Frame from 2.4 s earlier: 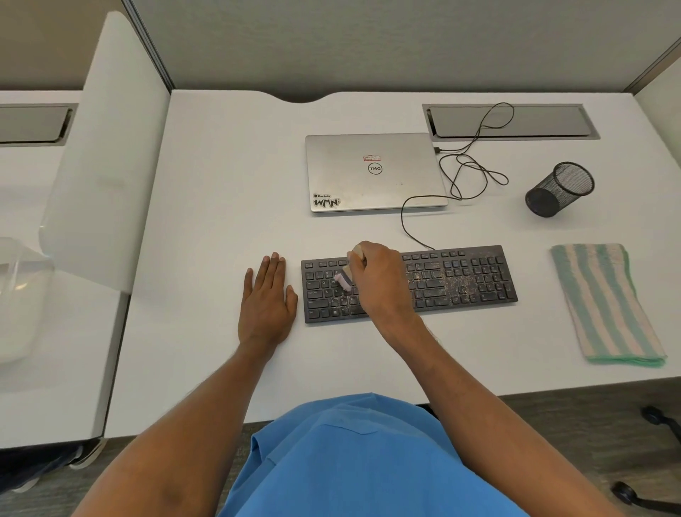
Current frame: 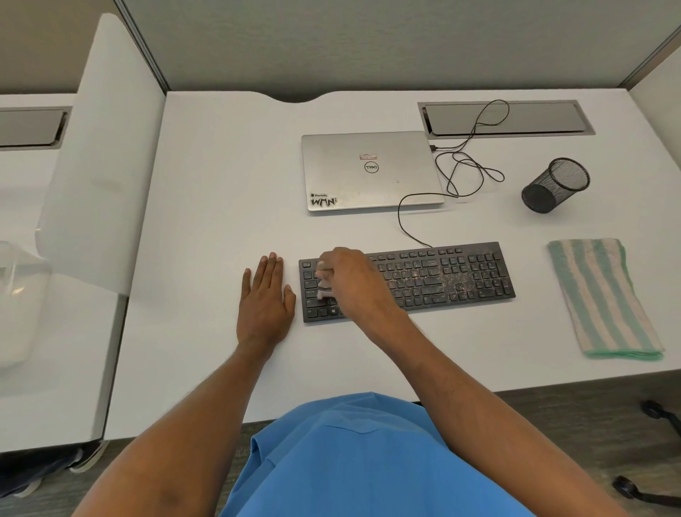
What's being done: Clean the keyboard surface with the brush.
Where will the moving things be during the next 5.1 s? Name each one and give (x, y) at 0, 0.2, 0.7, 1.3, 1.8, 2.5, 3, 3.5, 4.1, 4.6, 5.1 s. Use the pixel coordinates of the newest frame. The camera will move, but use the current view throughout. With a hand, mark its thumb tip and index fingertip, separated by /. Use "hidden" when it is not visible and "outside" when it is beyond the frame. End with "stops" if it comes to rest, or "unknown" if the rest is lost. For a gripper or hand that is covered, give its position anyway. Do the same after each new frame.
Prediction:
small wooden-handled brush: (325, 286) (342, 286) (346, 285) (339, 285) (337, 296) (341, 282) (342, 283) (343, 291) (353, 292) (350, 296) (343, 300)
right hand: (331, 273)/(324, 272) (347, 274)/(341, 271) (352, 258)/(356, 277) (349, 258)/(354, 279) (343, 265)/(347, 286) (352, 259)/(355, 282) (353, 259)/(357, 282) (343, 273)/(344, 288) (356, 281)/(347, 283) (358, 283)/(350, 281) (352, 282)/(355, 301)

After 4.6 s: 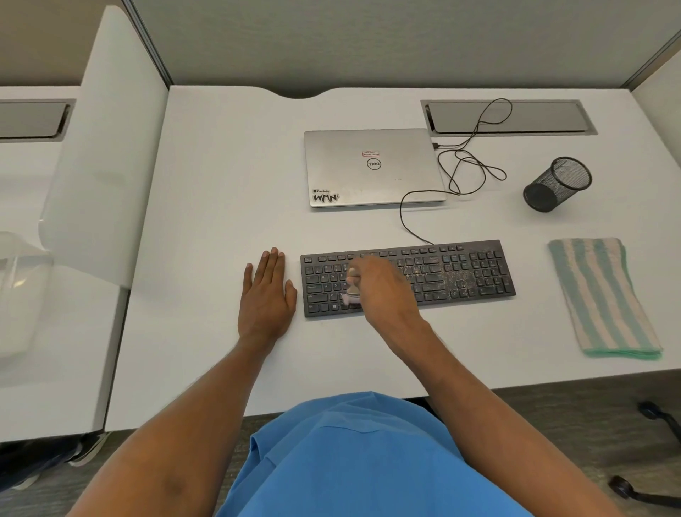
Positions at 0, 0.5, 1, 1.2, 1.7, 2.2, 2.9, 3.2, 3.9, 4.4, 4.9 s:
small wooden-handled brush: (352, 291) (345, 295) (343, 296) (357, 303) (354, 306) (364, 307) (374, 314) (341, 314) (331, 293) (395, 283) (364, 286)
right hand: (359, 279)/(352, 276) (354, 277)/(357, 296) (355, 280)/(361, 299) (368, 283)/(371, 302) (365, 284)/(366, 302) (372, 286)/(372, 303) (382, 333)/(376, 322) (351, 340)/(343, 327) (337, 289)/(333, 292) (403, 274)/(394, 281) (378, 274)/(372, 277)

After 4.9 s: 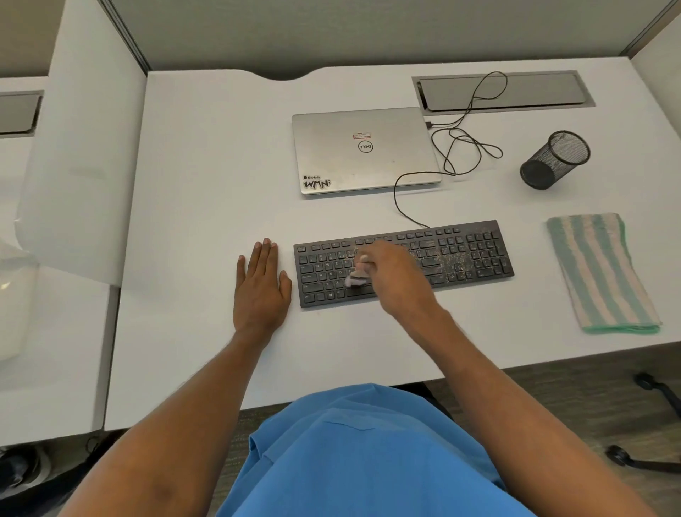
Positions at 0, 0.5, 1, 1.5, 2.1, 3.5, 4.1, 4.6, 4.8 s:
small wooden-handled brush: (359, 274) (348, 280) (348, 271) (359, 268) (357, 256) (375, 265) (371, 266) (368, 263) (367, 270)
right hand: (373, 261)/(367, 264) (353, 249)/(356, 266) (358, 242)/(361, 261) (368, 245)/(372, 263) (368, 242)/(375, 262) (381, 238)/(386, 254) (380, 241)/(384, 261) (373, 240)/(382, 261) (370, 244)/(378, 262)

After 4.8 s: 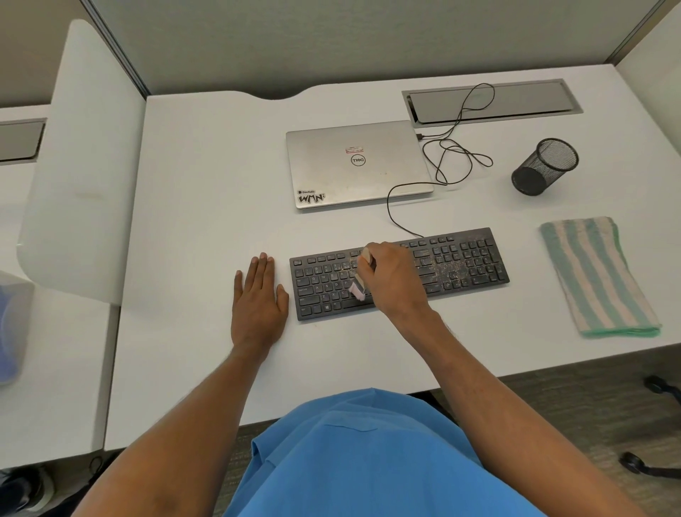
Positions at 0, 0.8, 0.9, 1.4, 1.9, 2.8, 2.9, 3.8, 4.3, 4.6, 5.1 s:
small wooden-handled brush: (361, 281) (359, 280) (359, 275) (355, 271) (355, 265) (322, 277) (338, 274) (367, 261) (349, 249) (350, 264) (337, 258)
right hand: (363, 256)/(371, 273) (360, 253)/(370, 270) (360, 252)/(369, 270) (361, 254)/(370, 272) (361, 249)/(367, 268) (328, 270)/(318, 271) (338, 265)/(334, 266) (368, 252)/(364, 257) (356, 229)/(361, 249) (351, 235)/(358, 254) (345, 235)/(353, 252)

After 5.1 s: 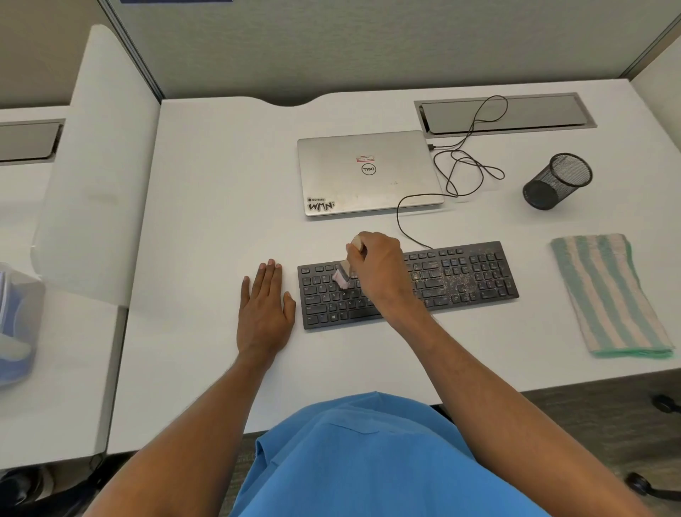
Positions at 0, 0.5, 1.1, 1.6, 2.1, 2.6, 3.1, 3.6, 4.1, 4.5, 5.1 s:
small wooden-handled brush: (346, 269) (349, 268) (343, 253) (354, 252) (366, 259) (350, 262) (338, 247) (359, 239) (389, 245) (355, 260) (362, 270)
right hand: (355, 246)/(363, 264) (357, 248)/(354, 258) (352, 241)/(350, 253) (359, 240)/(362, 245) (379, 244)/(374, 249) (360, 247)/(355, 253) (352, 232)/(344, 238) (370, 223)/(364, 225) (394, 230)/(386, 234) (366, 246)/(359, 254) (374, 242)/(375, 260)

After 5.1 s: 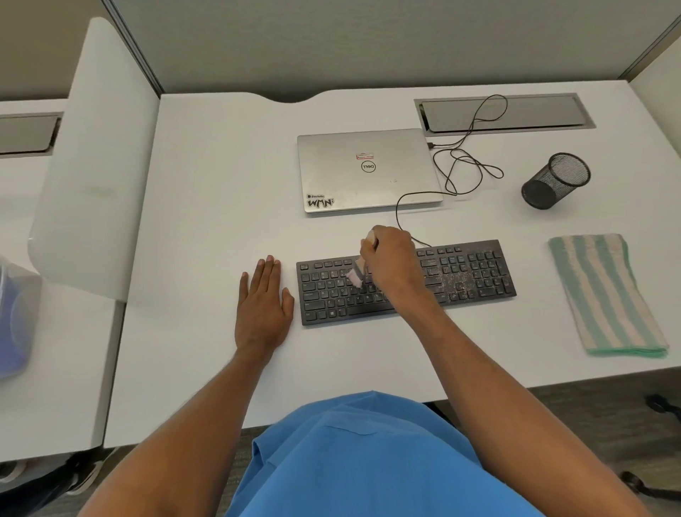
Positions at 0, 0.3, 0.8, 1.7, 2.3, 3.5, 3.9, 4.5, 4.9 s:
right hand: (373, 239)/(374, 256) (369, 233)/(373, 249) (369, 232)/(373, 250) (379, 233)/(382, 250) (367, 249)/(364, 253) (371, 255)/(365, 255) (368, 246)/(373, 263) (374, 249)/(376, 266) (383, 247)/(385, 267)

